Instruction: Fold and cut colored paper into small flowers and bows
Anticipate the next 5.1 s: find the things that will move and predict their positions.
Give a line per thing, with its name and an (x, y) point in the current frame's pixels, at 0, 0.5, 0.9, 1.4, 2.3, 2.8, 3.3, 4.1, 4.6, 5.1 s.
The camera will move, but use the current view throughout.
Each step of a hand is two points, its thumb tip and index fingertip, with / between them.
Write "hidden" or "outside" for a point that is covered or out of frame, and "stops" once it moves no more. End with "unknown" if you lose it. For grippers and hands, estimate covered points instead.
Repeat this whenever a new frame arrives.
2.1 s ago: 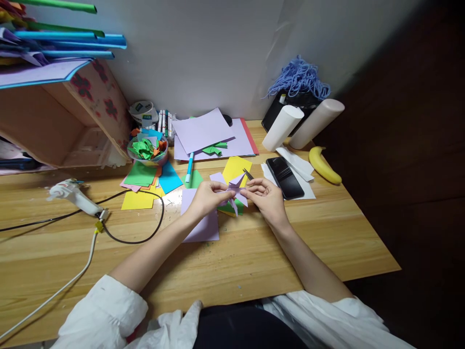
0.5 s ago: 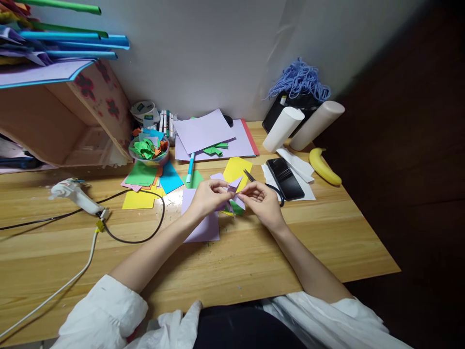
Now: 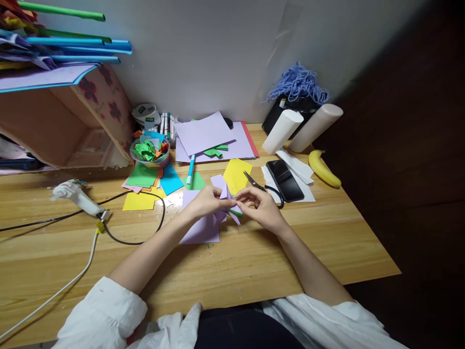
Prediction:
folded lilac paper piece: (227, 207) (228, 204) (230, 205) (233, 202) (232, 199) (233, 199) (232, 202) (227, 209) (217, 223) (206, 189)
black-handled scissors: (262, 188) (262, 188) (262, 188) (262, 188) (262, 188) (262, 188) (262, 188) (262, 188) (262, 188) (257, 197)
left hand: (238, 203)/(221, 205) (237, 195)/(230, 201) (241, 194)/(231, 201) (239, 202)/(215, 204) (237, 200)/(219, 204) (237, 200)/(232, 206) (232, 201)/(232, 208) (234, 209)/(226, 213) (226, 219)/(219, 223) (216, 188)/(217, 187)
right hand: (237, 203)/(237, 199) (241, 202)/(237, 198) (240, 199)/(242, 198) (240, 198)/(246, 200) (242, 197)/(251, 198) (241, 199)/(248, 193) (241, 200)/(244, 194) (236, 207)/(233, 202) (229, 214)/(227, 211) (259, 200)/(262, 195)

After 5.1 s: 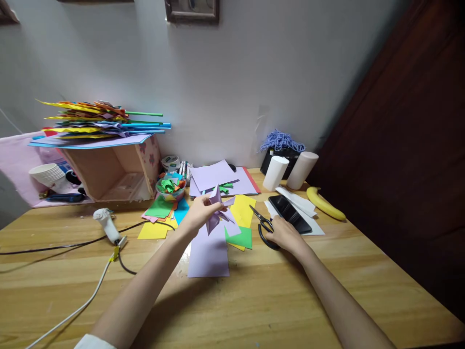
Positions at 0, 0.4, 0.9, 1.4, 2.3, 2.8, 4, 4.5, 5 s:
folded lilac paper piece: (217, 208) (217, 201) (226, 214) (228, 213) (225, 213) (223, 206) (233, 222) (209, 200) (219, 210)
black-handled scissors: (264, 223) (261, 223) (250, 243) (251, 246) (251, 247) (257, 235) (266, 226) (251, 243) (252, 243)
left hand: (226, 207)/(226, 207) (221, 203)/(218, 202) (230, 214)/(224, 214) (231, 216)/(229, 216) (230, 215)/(229, 217) (226, 207)/(223, 207) (247, 223)/(246, 228) (223, 199)/(222, 200) (233, 214)/(232, 220)
right hand: (268, 232)/(271, 227) (263, 221)/(250, 226) (256, 237)/(236, 248) (252, 243)/(243, 252) (252, 249)/(245, 254) (255, 223)/(244, 238) (246, 220)/(247, 228) (253, 237)/(238, 248) (256, 235)/(237, 250)

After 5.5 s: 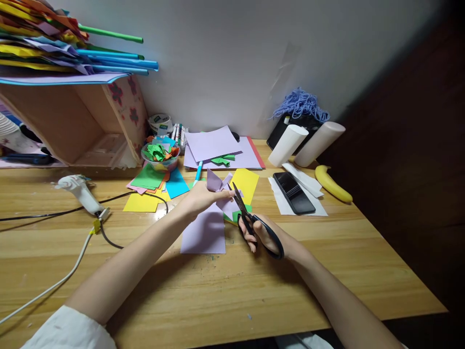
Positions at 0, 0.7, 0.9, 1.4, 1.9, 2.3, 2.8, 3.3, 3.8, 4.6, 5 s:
folded lilac paper piece: (219, 186) (218, 184) (219, 184) (230, 197) (231, 200) (226, 193) (235, 211) (238, 193) (243, 198) (238, 196) (225, 180)
black-handled scissors: (248, 219) (247, 217) (248, 217) (279, 197) (277, 198) (285, 192) (269, 202) (288, 198) (272, 202) (273, 198) (260, 205)
left hand: (237, 194)/(231, 196) (236, 191)/(234, 192) (234, 189)/(233, 192) (244, 203)/(240, 207) (248, 206)/(242, 212) (242, 200)/(237, 205) (249, 224)/(246, 225) (244, 201)/(244, 210) (246, 205)/(243, 214) (247, 202)/(240, 209) (234, 183)/(233, 188)
right hand: (258, 223)/(243, 234) (248, 227)/(243, 229) (255, 230)/(243, 230) (252, 200)/(258, 201) (248, 206)/(261, 204) (261, 191)/(270, 193) (247, 207)/(253, 208) (255, 200)/(267, 199) (249, 208)/(259, 206) (252, 200)/(259, 202) (262, 196)/(245, 209)

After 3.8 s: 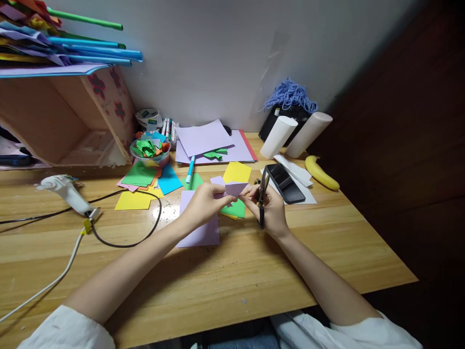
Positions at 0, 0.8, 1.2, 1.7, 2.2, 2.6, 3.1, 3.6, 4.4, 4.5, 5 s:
folded lilac paper piece: (235, 190) (230, 189) (216, 173) (231, 197) (224, 187) (201, 168) (214, 179) (213, 179) (230, 211) (229, 209) (231, 192)
black-handled scissors: (262, 193) (263, 189) (251, 197) (259, 194) (254, 196) (234, 216) (237, 211) (237, 210) (261, 193) (262, 192) (268, 188)
left hand: (237, 197)/(235, 206) (238, 194)/(232, 201) (225, 176)/(224, 181) (227, 192)/(245, 191) (236, 192)/(222, 202) (213, 169)/(209, 179) (227, 182)/(212, 196) (227, 181)/(222, 192) (232, 206)/(240, 206) (230, 202)/(244, 202) (240, 193)/(238, 201)
right hand: (241, 200)/(250, 197) (243, 192)/(250, 193) (252, 187)/(237, 201) (244, 196)/(244, 204) (239, 196)/(237, 204) (238, 211)/(220, 229) (241, 208)/(227, 225) (237, 218)/(233, 224) (244, 194)/(241, 198) (244, 193)/(244, 198) (248, 189)/(249, 196)

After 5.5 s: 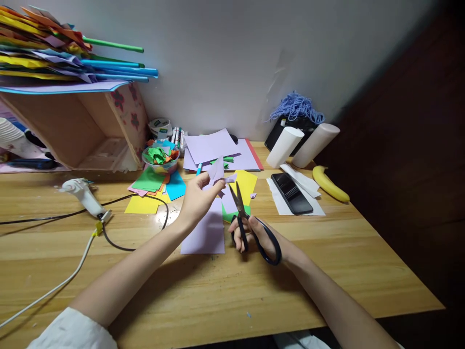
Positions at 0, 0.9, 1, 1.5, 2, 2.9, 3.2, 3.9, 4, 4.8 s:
folded lilac paper piece: (219, 176) (227, 187) (227, 187) (227, 187) (226, 186) (225, 187) (223, 189) (220, 192) stops
left hand: (226, 181)/(227, 183) (234, 195)/(234, 197) (233, 194)/(234, 196) (233, 195)/(233, 197) (232, 193)/(232, 197) (231, 194)/(230, 195) (227, 198)/(227, 200) (223, 201)/(219, 206) (222, 201)/(219, 206) (219, 201)/(217, 205)
right hand: (250, 212)/(230, 230) (252, 222)/(235, 237) (252, 221)/(234, 235) (251, 222)/(237, 234) (247, 228)/(240, 231) (273, 217)/(246, 240) (273, 223)/(250, 244) (265, 233)/(255, 246) (264, 233)/(256, 246) (245, 239)/(256, 242)

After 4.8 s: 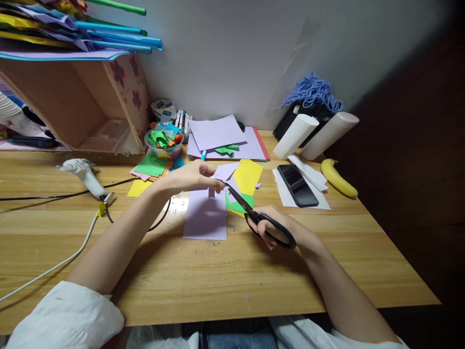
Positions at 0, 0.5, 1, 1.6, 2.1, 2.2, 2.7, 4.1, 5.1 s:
folded lilac paper piece: (223, 177) (227, 182) (249, 193) (254, 196) (248, 183) (247, 184) (252, 206) (235, 177) (242, 190)
black-handled scissors: (254, 214) (263, 193) (265, 185) stops
left hand: (225, 188)/(222, 192) (237, 190)/(231, 197) (247, 199)/(245, 201) (256, 190)/(260, 205) (255, 192)/(254, 199) (254, 190)/(253, 197) (259, 196)/(249, 193) (245, 181)/(243, 186) (249, 194)/(241, 207)
right hand: (249, 227)/(260, 231) (262, 197)/(271, 196) (250, 198)/(249, 194) (264, 209)/(258, 202) (257, 206)/(255, 201) (258, 205)/(256, 203) (270, 186)/(271, 183) (250, 214)/(242, 198) (246, 205)/(246, 207)

